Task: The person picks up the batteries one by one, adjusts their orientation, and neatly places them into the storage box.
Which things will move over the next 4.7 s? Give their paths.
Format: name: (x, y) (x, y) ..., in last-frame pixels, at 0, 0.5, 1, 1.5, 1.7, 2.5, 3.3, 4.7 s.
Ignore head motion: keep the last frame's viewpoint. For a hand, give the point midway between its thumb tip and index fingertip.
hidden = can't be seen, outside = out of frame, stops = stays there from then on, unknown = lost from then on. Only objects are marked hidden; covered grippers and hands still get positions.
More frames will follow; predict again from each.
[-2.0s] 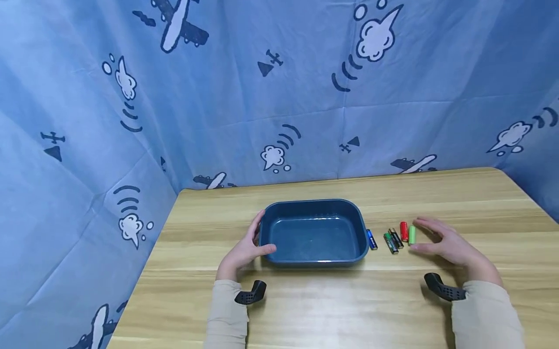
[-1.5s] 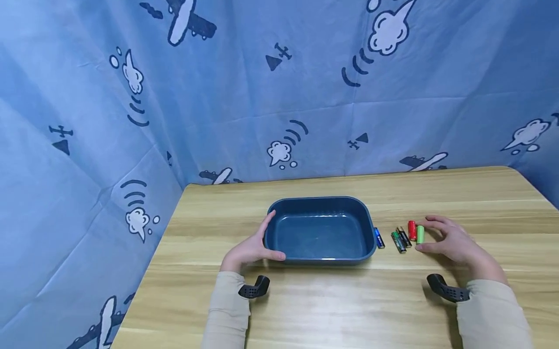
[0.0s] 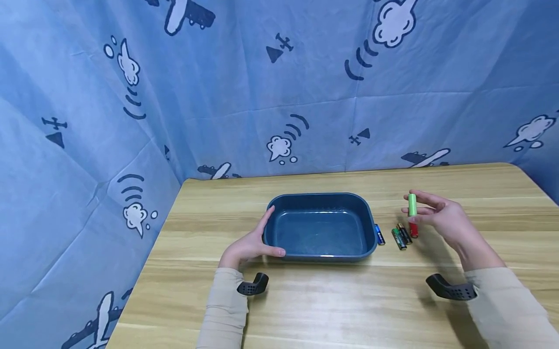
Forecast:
light green battery: (412, 205) (396, 196) (381, 190) (367, 187) (360, 187) (345, 184) (318, 183) (292, 200)
right hand: (415, 203) (399, 195) (384, 189) (373, 187) (365, 187) (351, 182) (324, 183) (301, 202)

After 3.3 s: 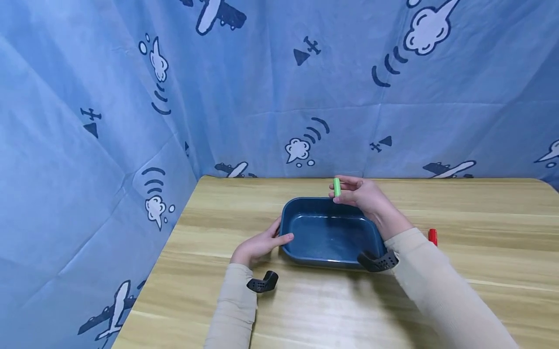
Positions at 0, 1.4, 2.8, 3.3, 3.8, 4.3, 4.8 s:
light green battery: (337, 188) (310, 203) (301, 229) (300, 233) (297, 237) stops
right hand: (343, 188) (318, 206) (308, 232) (307, 236) (307, 234) stops

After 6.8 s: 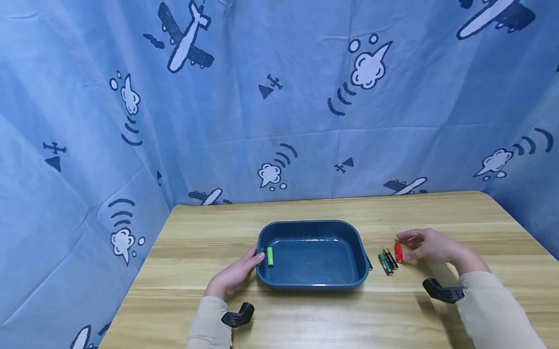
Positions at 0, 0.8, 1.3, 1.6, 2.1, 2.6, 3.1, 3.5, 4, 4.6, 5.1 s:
red battery: (399, 252) (398, 250) (397, 251) (398, 250) (400, 245) (402, 234) (396, 229) (391, 225) (388, 224) (378, 220) (369, 217)
right hand: (408, 248) (405, 253) (404, 253) (406, 253) (408, 248) (409, 237) (402, 232) (397, 227) (394, 225) (384, 221) (375, 218)

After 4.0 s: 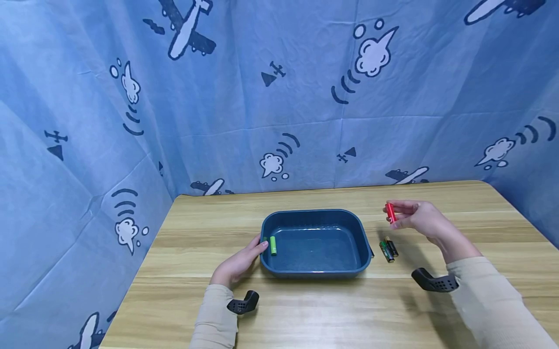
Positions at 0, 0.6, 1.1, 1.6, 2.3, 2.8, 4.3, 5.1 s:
red battery: (390, 213) (381, 210) (372, 207) (361, 206) (350, 205) (343, 204) (326, 205) (315, 206)
right hand: (396, 215) (387, 211) (378, 208) (368, 208) (357, 207) (350, 206) (333, 207) (322, 208)

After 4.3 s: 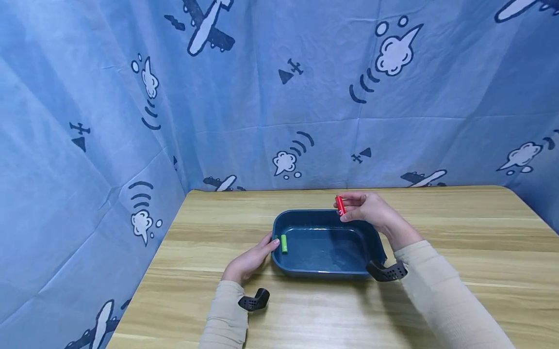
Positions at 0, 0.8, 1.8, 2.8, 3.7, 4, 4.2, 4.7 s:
red battery: (341, 206) (328, 206) (316, 209) (307, 214) (299, 218) (296, 221) (294, 224) (293, 229)
right hand: (348, 208) (336, 208) (324, 210) (315, 214) (306, 218) (304, 221) (303, 225) (300, 230)

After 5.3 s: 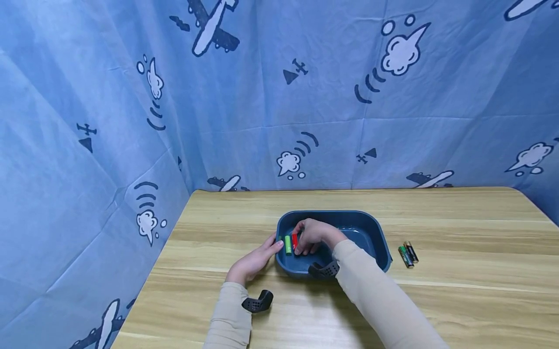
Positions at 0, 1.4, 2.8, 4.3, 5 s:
black and gold battery: (411, 252) (411, 252) hidden (415, 250) (418, 233)
right hand: (303, 244) (303, 245) (398, 195) (420, 252) (423, 234)

